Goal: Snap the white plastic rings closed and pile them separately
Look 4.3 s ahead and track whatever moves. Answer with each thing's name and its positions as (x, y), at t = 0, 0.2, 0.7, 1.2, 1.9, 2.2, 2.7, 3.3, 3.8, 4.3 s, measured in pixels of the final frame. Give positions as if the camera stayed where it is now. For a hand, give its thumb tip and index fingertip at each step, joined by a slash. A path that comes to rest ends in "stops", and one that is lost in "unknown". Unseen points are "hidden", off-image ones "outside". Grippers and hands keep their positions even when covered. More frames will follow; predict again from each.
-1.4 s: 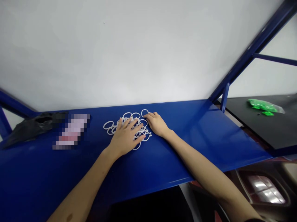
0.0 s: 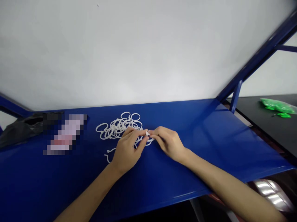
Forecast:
white plastic snap ring: (148, 138) (164, 125) (173, 124) stops
white plastic snap ring: hidden (147, 140) (148, 136) (149, 141) (169, 123) stops
white plastic snap ring: hidden hidden hidden hidden hidden (142, 137) (148, 136) (144, 136) (148, 134) (143, 135)
left hand: (147, 137)/(148, 133) (152, 143)/(151, 140) (143, 131)/(144, 132) (144, 139)/(146, 144) (139, 134)/(142, 131) (134, 129)/(136, 128) (142, 136)/(143, 132) (136, 129)/(134, 134) (139, 130)/(136, 125) (145, 133)/(147, 133)
right hand: (153, 136)/(147, 136) (165, 120)/(162, 118) (151, 135)/(146, 131) (150, 143)/(146, 143) (151, 135)/(147, 127) (145, 140)/(145, 139) (154, 136)/(149, 134) (152, 137)/(148, 135) (154, 134)/(150, 132) (149, 137)/(149, 131)

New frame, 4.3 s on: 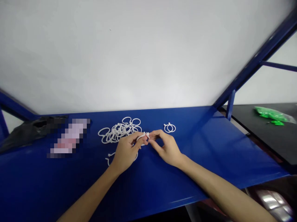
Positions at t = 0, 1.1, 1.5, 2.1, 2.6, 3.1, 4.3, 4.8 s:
white plastic snap ring: (145, 139) (164, 127) (166, 128) (168, 129) hidden hidden hidden hidden
white plastic snap ring: hidden (146, 139) (146, 133) (146, 143) (156, 132) (169, 127) (169, 132) (169, 132)
white plastic snap ring: hidden hidden hidden hidden hidden (135, 131) (145, 143) (172, 124)
left hand: (146, 137)/(148, 137) (149, 142)/(149, 133) (145, 139)/(147, 140) (145, 137)/(146, 136) (142, 137)/(143, 129) (135, 131)/(135, 127) (148, 145)/(151, 135) (137, 137)/(139, 137)
right hand: (150, 141)/(149, 136) (165, 125)/(162, 124) (156, 134)/(155, 133) (150, 142)/(149, 143) (158, 129)/(155, 129) (164, 126)/(161, 119) (153, 142)/(148, 143) (173, 121)/(172, 120)

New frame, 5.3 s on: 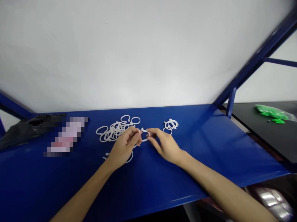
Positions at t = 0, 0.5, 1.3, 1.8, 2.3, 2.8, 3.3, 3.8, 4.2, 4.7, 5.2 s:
white plastic snap ring: (144, 135) (145, 141) (159, 126) stops
white plastic snap ring: (135, 120) (135, 120) (151, 121) (150, 134) (148, 139) (151, 136) (170, 124) (171, 124) (171, 124) hidden hidden
white plastic snap ring: hidden hidden hidden hidden hidden hidden (137, 137) (147, 139) (148, 141) (167, 122) (161, 119)
white plastic snap ring: hidden hidden hidden hidden hidden hidden hidden hidden hidden (133, 131) (144, 132)
left hand: (140, 132)/(141, 135) (143, 138)/(145, 143) (149, 125)/(149, 125) (147, 132)/(144, 128) (144, 135)/(146, 135) (146, 135)/(148, 131) (140, 140)/(144, 138) (144, 133)/(143, 132) (144, 138)/(146, 136) (135, 136)/(135, 134) (142, 137)/(144, 139)
right hand: (149, 139)/(146, 131) (150, 144)/(147, 146) (165, 122)/(162, 118) (154, 134)/(149, 130) (153, 140)/(147, 140) (154, 135)/(147, 135) (165, 121)/(163, 115) (151, 138)/(149, 137) (151, 142)/(148, 145) (167, 120)/(166, 116) (146, 139)/(146, 136)

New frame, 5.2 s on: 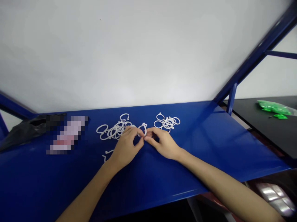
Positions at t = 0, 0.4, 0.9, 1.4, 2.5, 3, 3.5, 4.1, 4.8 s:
white plastic snap ring: (142, 130) (146, 130) (147, 127) (155, 125) (168, 121) (167, 122) (167, 122) hidden hidden
white plastic snap ring: hidden (147, 133) (149, 132) (147, 127) (150, 134) (149, 132) (145, 137) (172, 118) (173, 119)
white plastic snap ring: (124, 117) (124, 117) (124, 117) (124, 117) (124, 117) (124, 117) (124, 117) (126, 118) (148, 139)
left hand: (141, 135)/(143, 137) (142, 136)/(143, 136) (144, 137)/(142, 138) (137, 133)/(139, 128) (148, 137)/(148, 138) (144, 133)/(144, 130) (141, 133)/(144, 137) (133, 116)/(127, 119) (146, 128)/(145, 131)
right hand: (145, 137)/(145, 134) (149, 130)/(149, 130) (151, 130)/(149, 129) (158, 122)/(157, 122) (168, 116)/(168, 113) (150, 132)/(152, 128) (149, 137)/(146, 140) (172, 114)/(170, 110) (150, 136)/(145, 131)

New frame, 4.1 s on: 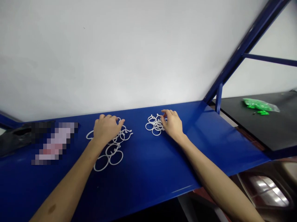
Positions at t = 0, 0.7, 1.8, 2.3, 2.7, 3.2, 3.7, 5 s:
white plastic snap ring: (116, 121) (136, 142) (153, 121) (154, 119) (155, 117) (155, 117) (155, 117) hidden
white plastic snap ring: (126, 134) hidden (128, 134) (130, 133) (137, 136) (136, 142) (136, 144) (158, 116)
left hand: (123, 120)/(118, 123) (134, 131)/(135, 134) (132, 136)/(132, 131) (127, 136)/(127, 139) (132, 133)/(135, 133) (133, 139)/(134, 145) (133, 141)/(134, 146) (124, 135)/(125, 137)
right hand: (162, 115)/(161, 112) (139, 139)/(134, 134) (154, 119)/(152, 120) (149, 124)/(148, 121) (138, 138)/(138, 133) (140, 143)/(138, 144) (142, 142)/(138, 144) (158, 115)/(157, 112)

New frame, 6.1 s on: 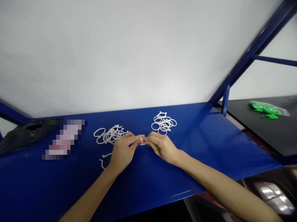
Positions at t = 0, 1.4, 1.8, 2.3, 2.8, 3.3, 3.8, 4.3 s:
white plastic snap ring: (142, 141) (163, 121) hidden hidden hidden hidden hidden hidden
white plastic snap ring: hidden (142, 138) (145, 142) (170, 130) stops
tangled bunch of white rings: (114, 133) (114, 133) (114, 133) (114, 133) (114, 133) (118, 133) (137, 134) (141, 138)
left hand: (142, 138)/(146, 137) (142, 134)/(141, 134) (142, 140)/(142, 143) (127, 135)/(126, 130) (119, 133)/(120, 128) (123, 135)/(121, 135) (134, 131)/(133, 134) (134, 132)/(136, 131)
right hand: (147, 143)/(143, 144) (146, 136)/(144, 137) (148, 141)/(145, 145) (170, 125)/(165, 125) (164, 124)/(162, 122) (148, 141)/(147, 139) (145, 142)/(142, 127) (147, 135)/(145, 133)

